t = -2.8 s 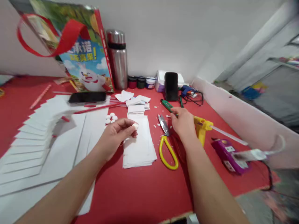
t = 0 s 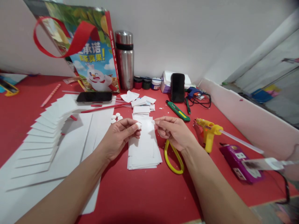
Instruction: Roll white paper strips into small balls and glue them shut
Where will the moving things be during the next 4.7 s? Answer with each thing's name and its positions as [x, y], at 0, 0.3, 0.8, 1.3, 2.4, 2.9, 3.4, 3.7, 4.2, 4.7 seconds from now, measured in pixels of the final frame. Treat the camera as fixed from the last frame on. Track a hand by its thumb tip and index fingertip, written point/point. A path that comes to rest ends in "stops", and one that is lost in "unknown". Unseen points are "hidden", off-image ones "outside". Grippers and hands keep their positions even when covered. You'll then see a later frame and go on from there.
small white paper ball: [139, 126] [140, 127] [143, 129] [143, 131] [143, 128] stops
left hand: [140, 125]/[139, 126] [141, 129]/[140, 127] [143, 131]/[143, 126] [144, 131]/[143, 130] [142, 130]/[143, 123] [144, 131]/[143, 126] [143, 129]/[142, 122] [145, 132]/[145, 117] [144, 129]/[142, 125] [145, 129]/[146, 127]
right hand: [156, 122]/[156, 123] [167, 114]/[167, 116] [155, 118]/[157, 126] [143, 129]/[150, 132] [151, 119]/[153, 124] [143, 125]/[147, 134] [154, 119]/[154, 113] [146, 124]/[146, 127] [143, 128]/[146, 126] [144, 128]/[147, 128]

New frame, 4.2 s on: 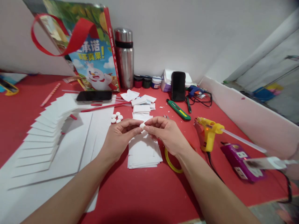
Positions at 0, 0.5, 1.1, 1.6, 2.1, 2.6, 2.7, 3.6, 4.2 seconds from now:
small white paper ball: [143, 126] [143, 127] [142, 125] [142, 126] [108, 112] [122, 127] [122, 128] hidden hidden
left hand: [145, 128]/[143, 124] [145, 128]/[146, 126] [143, 129]/[145, 122] [142, 128]/[143, 125] [111, 111]/[110, 110] [122, 126]/[125, 128] [122, 126]/[124, 129] [132, 121]/[134, 124] [130, 122]/[132, 117]
right hand: [143, 127]/[147, 125] [145, 127]/[147, 127] [147, 123]/[146, 125] [144, 127]/[147, 127] [152, 118]/[155, 123] [153, 118]/[155, 122] [153, 118]/[155, 122] [148, 132]/[149, 130] [143, 153]/[143, 148]

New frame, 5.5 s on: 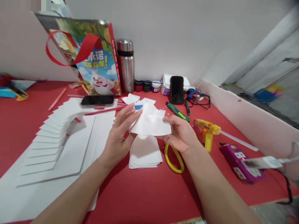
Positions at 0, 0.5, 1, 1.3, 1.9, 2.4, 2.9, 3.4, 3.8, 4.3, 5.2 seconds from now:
white paper strip: [149, 123] [143, 140] [151, 142] [151, 140] [152, 138] [151, 141] [151, 142] [150, 140] stops
left hand: [137, 128]/[143, 111] [142, 132]/[142, 134] [140, 129]/[140, 132] [138, 126]/[137, 128] [133, 128]/[137, 126] [129, 118]/[142, 126] [140, 130]/[139, 136] [141, 132]/[144, 130] [135, 131]/[142, 126] [135, 127]/[139, 130] [140, 132]/[142, 129]
right hand: [164, 120]/[159, 117] [155, 119]/[149, 121] [149, 124]/[155, 127] [149, 132]/[146, 122] [156, 126]/[154, 124] [156, 129]/[153, 130] [158, 130]/[155, 132] [147, 132]/[152, 131] [154, 133]/[152, 127] [157, 136]/[150, 131] [146, 136]/[147, 138]

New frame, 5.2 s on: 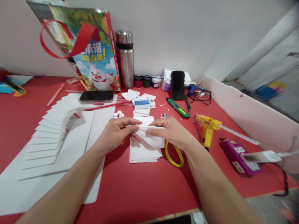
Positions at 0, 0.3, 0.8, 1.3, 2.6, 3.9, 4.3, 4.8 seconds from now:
white paper strip: [149, 134] [150, 128] [151, 128] [153, 127] [152, 133] [142, 136] [142, 136] [146, 134]
left hand: [141, 127]/[142, 124] [139, 125]/[141, 123] [136, 125]/[139, 123] [139, 126]/[138, 123] [137, 133]/[144, 132] [138, 134]/[131, 142] [141, 134]/[135, 144] [141, 136]/[136, 142]
right hand: [146, 131]/[147, 133] [150, 129]/[148, 125] [154, 129]/[147, 126] [184, 107]/[176, 106] [147, 130]/[149, 136] [144, 138]/[150, 144] [144, 138]/[149, 144] [147, 136]/[147, 142]

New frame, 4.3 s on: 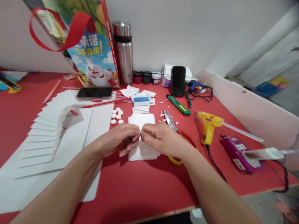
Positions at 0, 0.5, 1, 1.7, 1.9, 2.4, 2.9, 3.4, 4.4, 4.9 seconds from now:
white paper strip: [141, 133] [146, 131] [153, 138] [141, 131] [140, 131] [154, 138] [153, 138] [142, 128] [150, 135] [145, 128]
left hand: [140, 132]/[133, 141] [141, 133]/[135, 139] [140, 132]/[137, 136] [139, 128]/[137, 140] [139, 128]/[135, 139] [141, 131]/[138, 136] [138, 133]/[139, 137] [139, 127]/[139, 138] [140, 128]/[137, 135] [146, 124]/[145, 123]
right hand: [143, 135]/[148, 142] [147, 133]/[146, 140] [146, 132]/[145, 138] [145, 132]/[146, 138] [144, 131]/[146, 139] [146, 131]/[148, 137] [147, 131]/[147, 138] [146, 129]/[146, 138] [144, 126]/[146, 132] [145, 125]/[146, 130]

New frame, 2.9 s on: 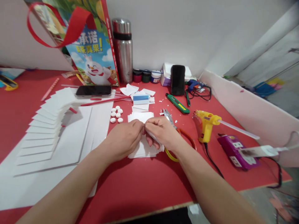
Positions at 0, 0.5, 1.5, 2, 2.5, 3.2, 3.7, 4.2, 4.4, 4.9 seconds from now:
white paper strip: [152, 136] [142, 126] [150, 133] [144, 126] [153, 138] [152, 136] [154, 137] [152, 141] [154, 142] [155, 139]
left hand: [138, 131]/[139, 135] [139, 125]/[139, 136] [140, 126]/[136, 133] [146, 121]/[145, 121] [142, 122]/[147, 122] [142, 120]/[144, 119] [143, 123]/[146, 125] [139, 122]/[144, 121] [140, 122]/[148, 118] [142, 122]/[147, 122]
right hand: [147, 129]/[146, 135] [146, 127]/[146, 136] [143, 124]/[146, 130] [144, 123]/[146, 128] [143, 119]/[144, 127] [141, 118]/[145, 124] [144, 122]/[148, 124] [140, 119]/[142, 124] [143, 118]/[145, 122] [140, 121]/[144, 125]

